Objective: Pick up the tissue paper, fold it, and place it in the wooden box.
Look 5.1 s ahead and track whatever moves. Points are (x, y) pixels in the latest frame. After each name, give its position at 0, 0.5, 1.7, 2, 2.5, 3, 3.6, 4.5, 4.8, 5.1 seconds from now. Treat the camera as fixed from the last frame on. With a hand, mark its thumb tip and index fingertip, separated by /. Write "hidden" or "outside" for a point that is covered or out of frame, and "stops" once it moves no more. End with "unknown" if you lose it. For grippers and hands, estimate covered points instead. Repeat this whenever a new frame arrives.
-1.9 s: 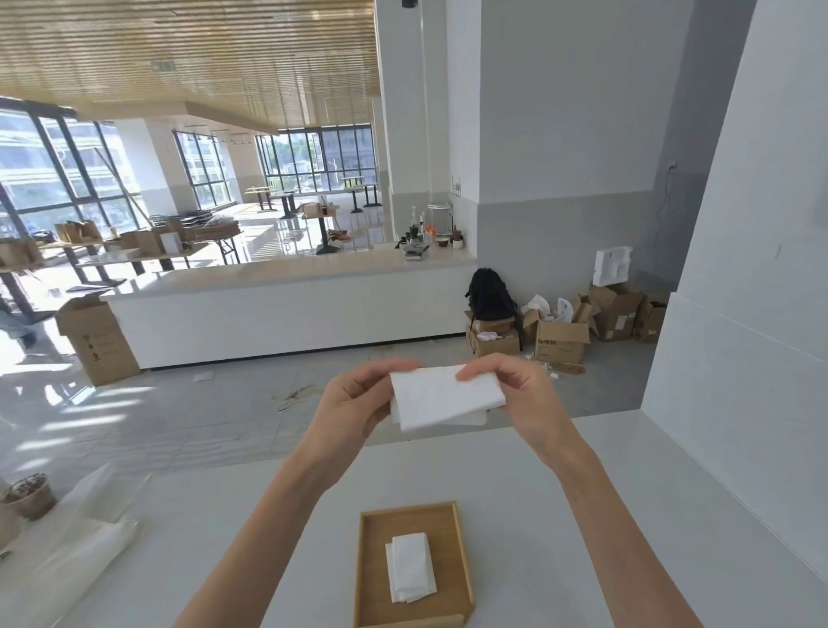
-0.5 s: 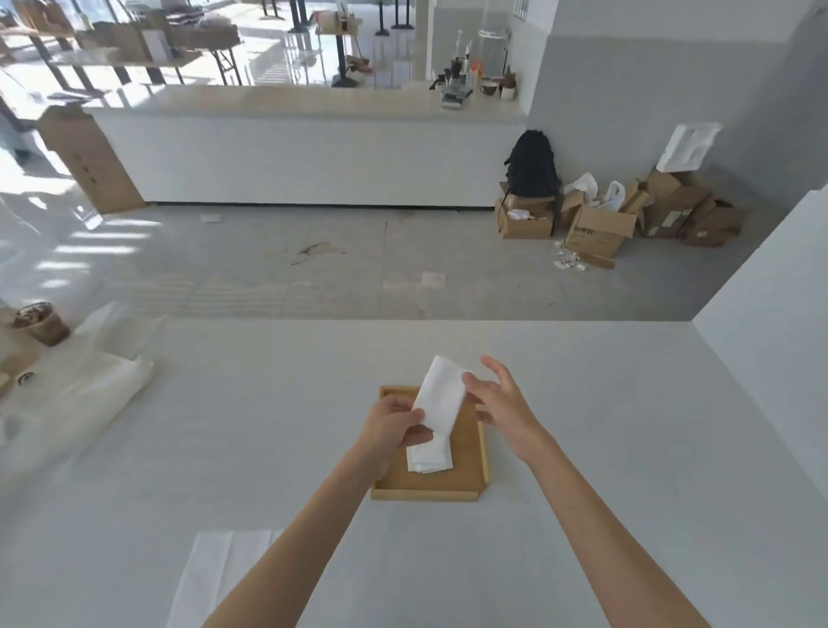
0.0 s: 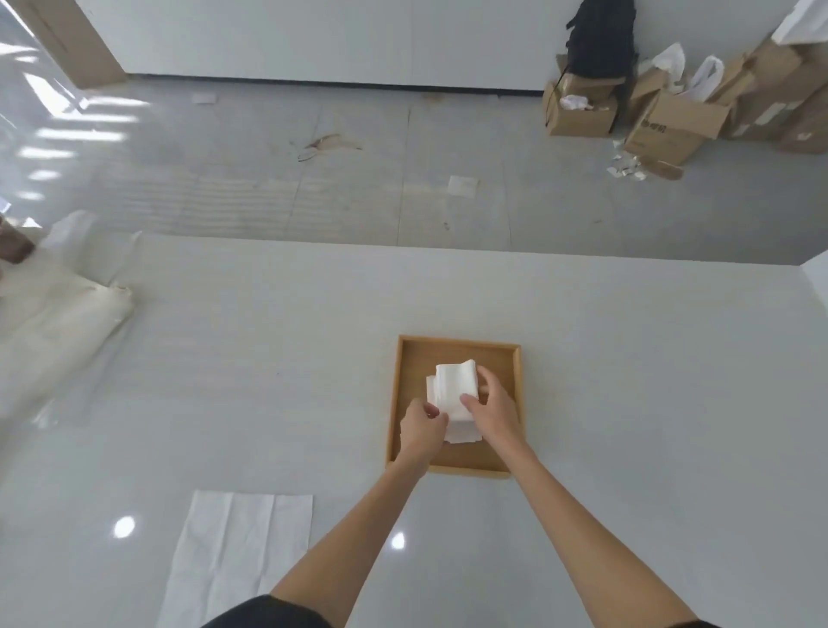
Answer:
white tissue sheet: (237, 559) (237, 559) (237, 559) (237, 559) (237, 559) (237, 559) (228, 595) outside outside outside
left hand: (443, 418)/(438, 416) (445, 421)/(428, 399) (429, 425)/(400, 429) (451, 420)/(460, 428) (436, 418)/(417, 422) (405, 412)/(402, 386) (192, 596)/(167, 587) outside outside outside
right hand: (466, 398)/(477, 368) (467, 431)/(473, 394) (477, 379)/(476, 350) (459, 374)/(453, 358) (492, 381)/(497, 357) (508, 422)/(518, 403) (281, 579)/(300, 561) (44, 404)/(53, 329) outside (25, 289)/outside

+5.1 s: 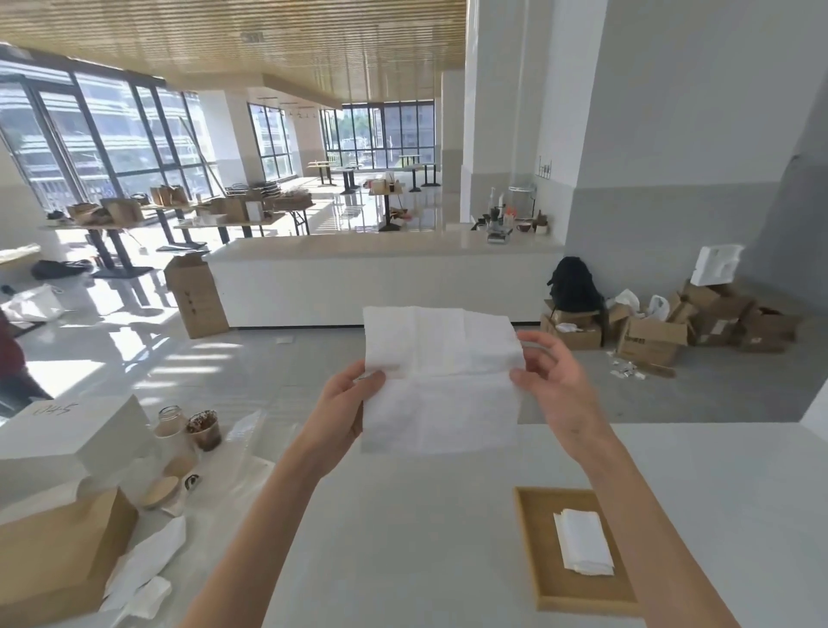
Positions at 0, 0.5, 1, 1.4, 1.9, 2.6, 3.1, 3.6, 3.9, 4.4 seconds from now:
white tissue sheet: (441, 378) (453, 381) (455, 395) (462, 378) (443, 364) (474, 381) (469, 376) (481, 385) (484, 392) (482, 382)
left hand: (383, 376)/(401, 362) (389, 359)/(403, 352) (369, 389)/(379, 365) (456, 360)/(461, 365) (425, 342)/(430, 341) (416, 354)/(439, 341) (445, 368)/(448, 343) (439, 380)/(449, 359) (440, 372)/(463, 374) (456, 379)/(463, 353)
right hand: (508, 376)/(513, 337) (534, 355)/(524, 357) (504, 346)/(495, 340) (457, 322)/(426, 308) (473, 353)/(466, 349) (521, 327)/(496, 332) (490, 341)/(495, 306) (514, 382)/(488, 376) (514, 388)/(489, 386) (510, 370)/(510, 337)

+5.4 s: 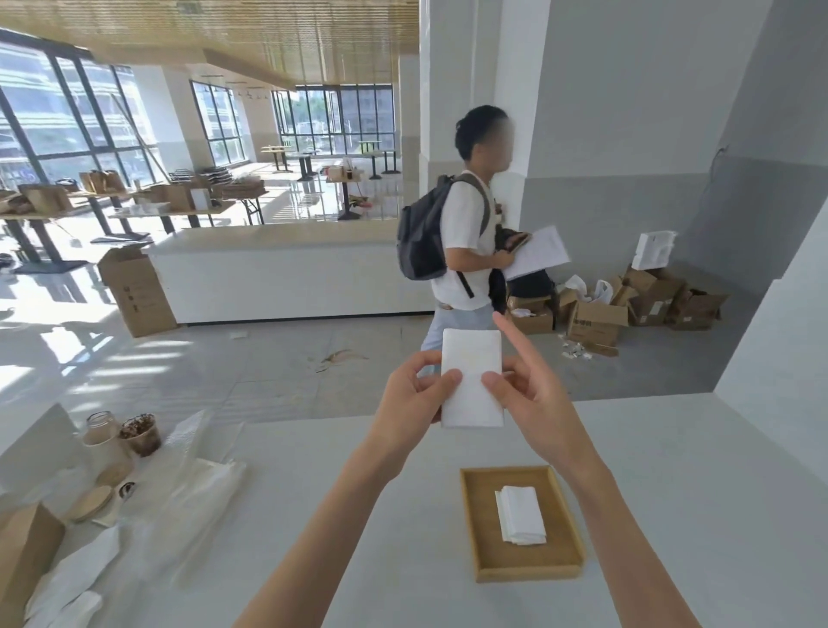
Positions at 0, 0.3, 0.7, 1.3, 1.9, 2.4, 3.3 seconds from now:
white tissue sheet: (471, 378) (525, 379) (580, 412) (540, 496) (525, 500) stops
left hand: (457, 372)/(457, 361) (496, 377)/(501, 349) (553, 429)/(554, 395) (520, 518)/(520, 496) (512, 524)/(499, 510) (520, 494)/(514, 480) (508, 512)/(501, 513)
right hand: (486, 370)/(496, 315) (535, 377)/(522, 366) (588, 431)/(575, 394) (556, 521)/(538, 497) (539, 524)/(539, 506) (549, 523)/(545, 530) (547, 502)/(544, 509)

